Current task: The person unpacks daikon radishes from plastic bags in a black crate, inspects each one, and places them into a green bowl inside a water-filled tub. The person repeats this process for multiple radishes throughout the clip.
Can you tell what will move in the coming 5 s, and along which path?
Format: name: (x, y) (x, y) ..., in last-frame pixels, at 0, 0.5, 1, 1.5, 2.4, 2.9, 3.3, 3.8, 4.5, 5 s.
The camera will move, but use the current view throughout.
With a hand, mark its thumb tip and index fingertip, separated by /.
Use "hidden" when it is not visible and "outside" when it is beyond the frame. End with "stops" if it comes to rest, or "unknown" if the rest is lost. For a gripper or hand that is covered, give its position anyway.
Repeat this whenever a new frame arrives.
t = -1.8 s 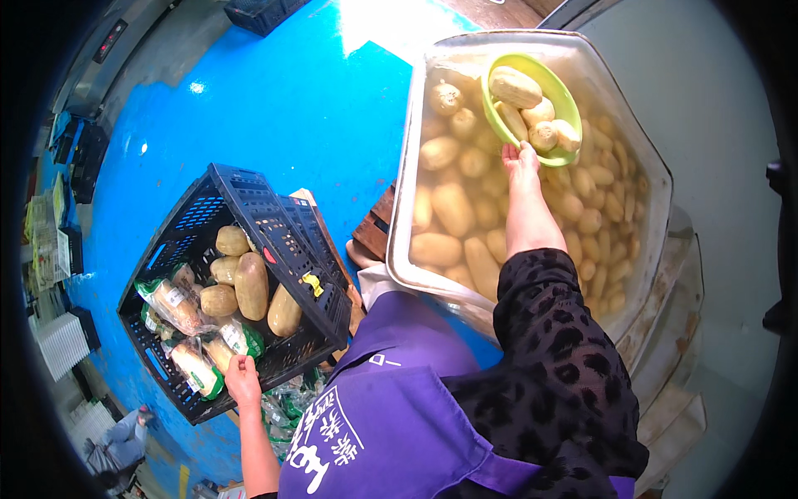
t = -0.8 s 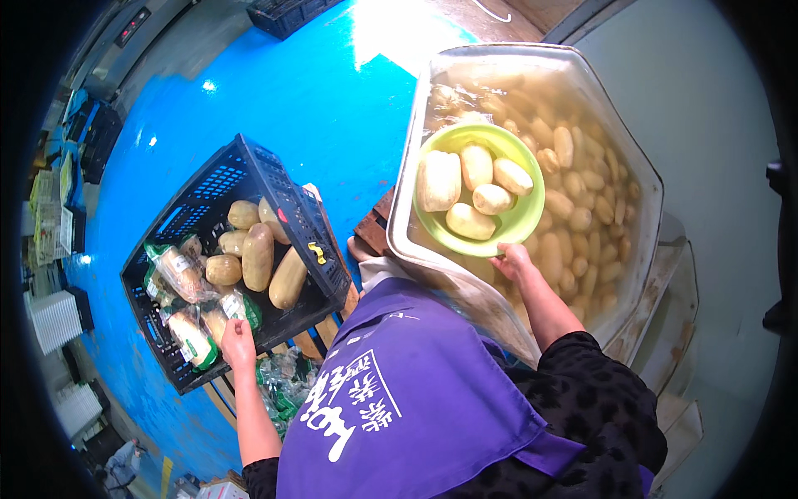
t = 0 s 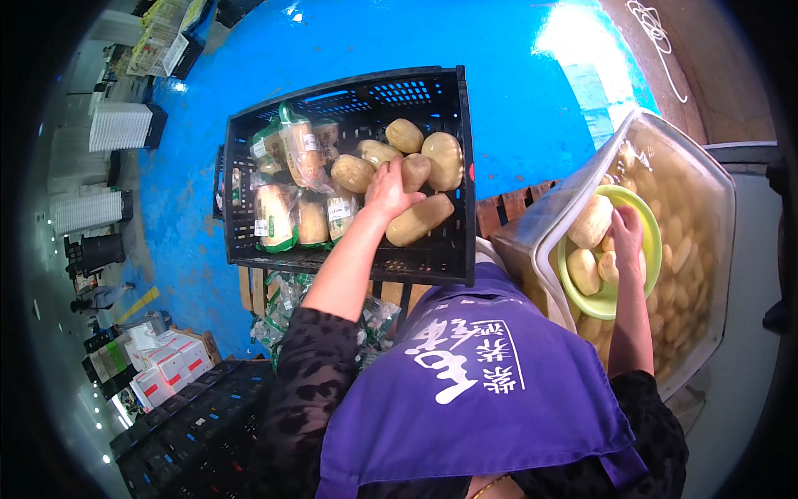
large pale daikon radish: (303, 155) (301, 143) (309, 154) (362, 201) (346, 223) (339, 222) (348, 224) (347, 245) (370, 240) (367, 221)
clear and green plastic bag: (302, 150) (298, 136) (309, 150) (359, 198) (351, 223) (352, 221) (355, 219) (351, 241) (373, 237) (371, 219)
left hand: (418, 195)/(397, 158) (324, 147)/(301, 142) (292, 124)/(286, 130) (337, 166)/(338, 159) (368, 205)/(366, 213) (378, 214)/(375, 221) (308, 231)/(311, 228) (322, 236)/(324, 231) (360, 229)/(357, 226) (343, 214)/(335, 204)
right hand: (615, 211)/(616, 210) (435, 163)/(436, 158) (427, 170)/(430, 169) (367, 182)/(354, 145) (359, 189)/(364, 185) (397, 158)/(401, 156) (429, 145)/(433, 142) (355, 217)/(352, 211) (404, 233)/(381, 207) (389, 218)/(388, 198)

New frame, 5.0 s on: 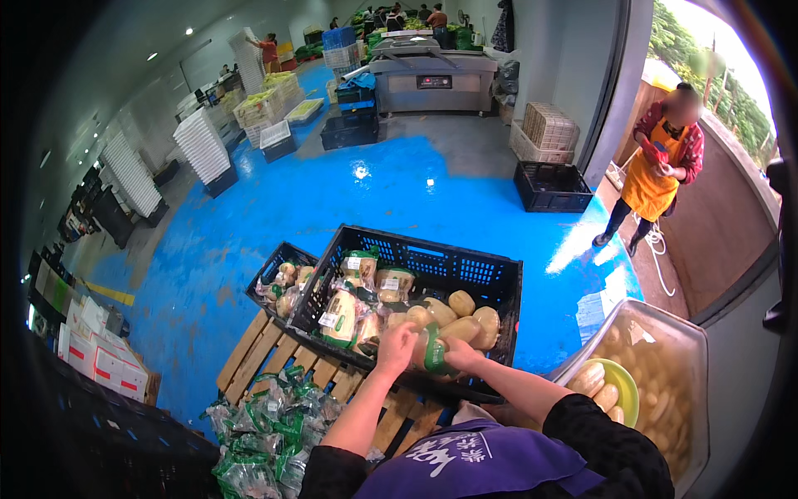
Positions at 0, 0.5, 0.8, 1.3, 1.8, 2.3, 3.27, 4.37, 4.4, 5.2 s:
large pale daikon radish: (424, 349) (422, 330) (411, 332) (445, 331) (445, 313) (422, 316) (423, 327) (426, 323) (427, 323) (427, 332)
clear and green plastic bag: (428, 349) (427, 330) (418, 332) (279, 325) (258, 446) hidden hidden hidden hidden hidden
left hand: (414, 335)/(410, 326) (382, 306)/(396, 305) (364, 310)/(366, 307) (287, 321)/(287, 322) (249, 417)/(240, 421) (375, 294)/(377, 280) (397, 309)/(394, 297) (380, 298)/(402, 308) (383, 299)/(403, 308) (403, 303)/(399, 306)
right hand: (440, 354)/(439, 341) (453, 333)/(441, 335) (439, 343)/(432, 341) (460, 335)/(455, 333) (475, 320)/(457, 321) (461, 324)/(447, 304) (465, 325)/(448, 313) (470, 305)/(441, 323) (470, 306)/(441, 324) (463, 320)/(436, 336)

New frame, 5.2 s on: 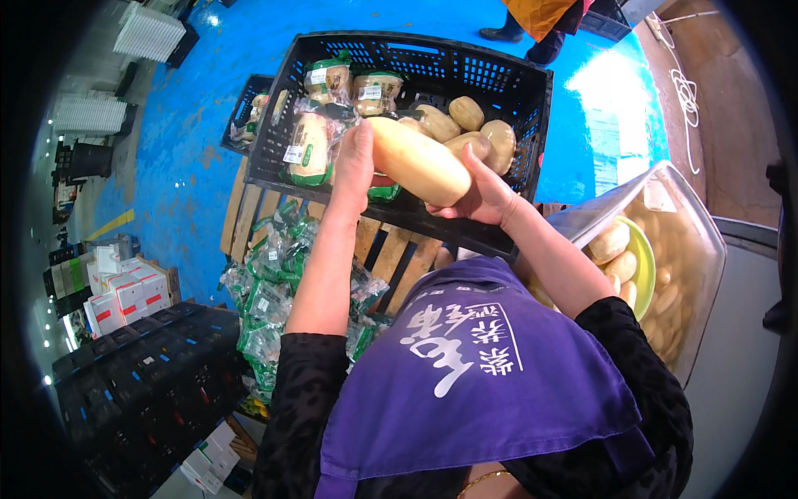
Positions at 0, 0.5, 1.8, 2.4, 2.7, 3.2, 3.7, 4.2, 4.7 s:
large pale daikon radish: (415, 161) (416, 157) (450, 166) (442, 163) (436, 166) (427, 162) (425, 155) (562, 151) (618, 309)
left hand: (375, 125)/(376, 127) (409, 151)/(371, 124) (421, 182)/(417, 162) (407, 169)/(423, 174) (403, 178)/(423, 181) (399, 179)/(420, 173) (405, 179)/(408, 164) (420, 171)/(413, 148) (432, 192)/(428, 180)
right hand: (467, 143)/(430, 164) (460, 145)/(432, 155) (492, 105)/(467, 91) (463, 120)/(450, 107) (464, 112)/(442, 111) (450, 115)/(435, 102) (429, 158)/(441, 110) (533, 159)/(539, 137) (609, 298)/(625, 313)

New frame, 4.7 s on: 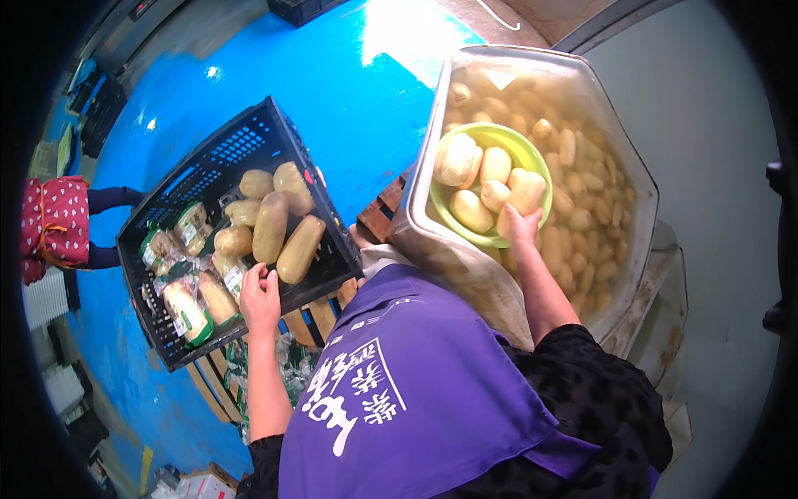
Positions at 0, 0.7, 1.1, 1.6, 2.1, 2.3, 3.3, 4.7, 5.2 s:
large pale daikon radish: (521, 203) (489, 207) stops
long pale daikon radish: (233, 273) (233, 273) (233, 273) (249, 267) (204, 259) (199, 238) (233, 261) (270, 282) (267, 281)
clear and green plastic bag: (234, 277) (234, 277) (234, 277) (251, 270) (201, 259) (194, 232) (235, 257) (262, 285) (259, 284)
small oval daikon radish: (233, 241) (233, 241) (233, 241) (233, 241) (253, 269) (235, 305) stops
left hand: (274, 272)/(265, 265) (270, 271)/(266, 270) (234, 295)/(233, 295) (229, 298)/(227, 302) (225, 291)/(217, 292) (220, 277)/(212, 275) (196, 301)/(196, 289) (226, 282)/(223, 283) (231, 278)/(227, 277)
right hand: (505, 202)/(534, 198) (363, 147)/(349, 123) (225, 221)/(220, 212) (233, 234)/(232, 228) (211, 246)/(206, 246) (204, 202)/(195, 204) (275, 198)/(263, 199) (242, 274)/(236, 268) (241, 264)/(238, 259)

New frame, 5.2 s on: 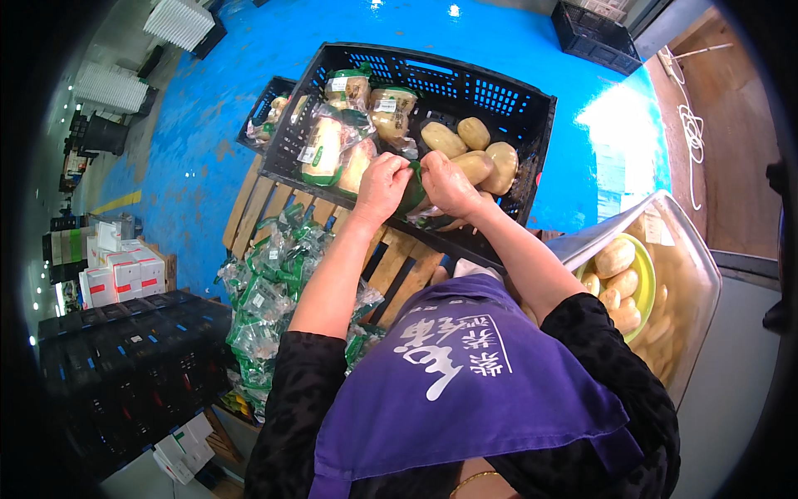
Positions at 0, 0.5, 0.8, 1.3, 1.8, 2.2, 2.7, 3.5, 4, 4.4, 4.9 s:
long pale daikon radish: (429, 205) (426, 202) (425, 202) (419, 199) (431, 199) (442, 197) (442, 198) (447, 201) (429, 191) (438, 185) (446, 180)
clear and green plastic bag: (421, 200) (420, 198) (419, 197) (413, 196) (433, 198) (445, 196) (444, 195) (448, 199) (427, 184) (438, 178) (446, 180)
left hand: (408, 172)/(406, 168) (411, 171)/(407, 164) (405, 163)/(402, 158) (399, 165)/(397, 164) (408, 155)/(408, 161) (417, 140)/(415, 147) (432, 144)/(429, 149) (425, 140)/(423, 148) (341, 153)/(352, 156) (392, 145)/(385, 150) (447, 195)/(434, 150)
right hand: (425, 173)/(426, 167) (420, 171)/(420, 166) (419, 167)/(420, 165) (406, 174)/(408, 168) (421, 161)/(420, 161) (430, 152)/(429, 152) (440, 161)/(443, 158) (432, 165)/(439, 162) (464, 164)/(473, 167) (478, 169)/(482, 171) (460, 172)/(455, 160)

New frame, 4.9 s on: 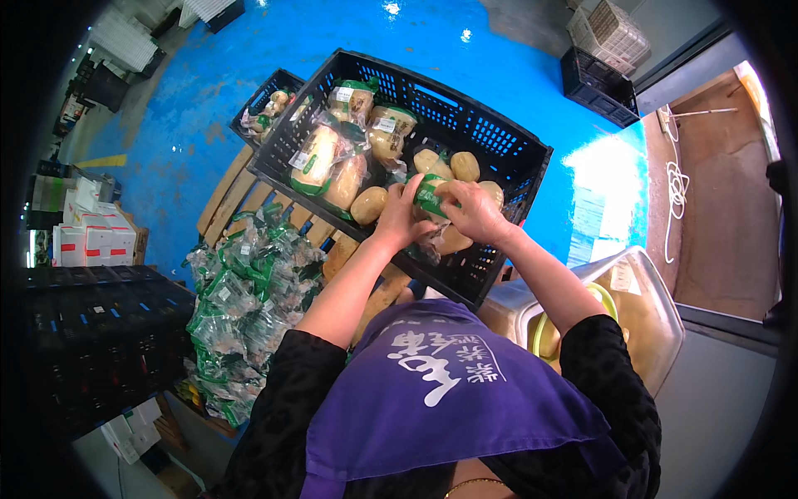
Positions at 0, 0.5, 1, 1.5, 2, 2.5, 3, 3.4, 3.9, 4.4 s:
long pale daikon radish: (431, 212) (438, 214) (425, 212) (427, 209) (435, 211) (445, 215) (449, 177) (459, 175) (446, 177) (444, 198)
clear and green plastic bag: (431, 211) (434, 214) (423, 212) (425, 212) (431, 215) (441, 217) (419, 166) (205, 214) (229, 294) hidden
left hand: (430, 226)/(425, 180) (425, 223)/(431, 206) (429, 200)/(405, 167) (423, 182)/(411, 180) (428, 190)/(418, 190) (391, 181)/(383, 181) (359, 157)/(354, 168) (187, 264)/(194, 270) (215, 301)/(205, 307) (434, 203)/(430, 153)
right hand: (448, 207)/(445, 195) (452, 210)/(455, 185) (443, 198)/(440, 171) (443, 200)/(443, 177) (445, 193)/(447, 183) (471, 206)/(472, 191) (491, 177)/(487, 168) (507, 177)/(491, 170) (493, 183)/(461, 186) (494, 188)/(463, 187)

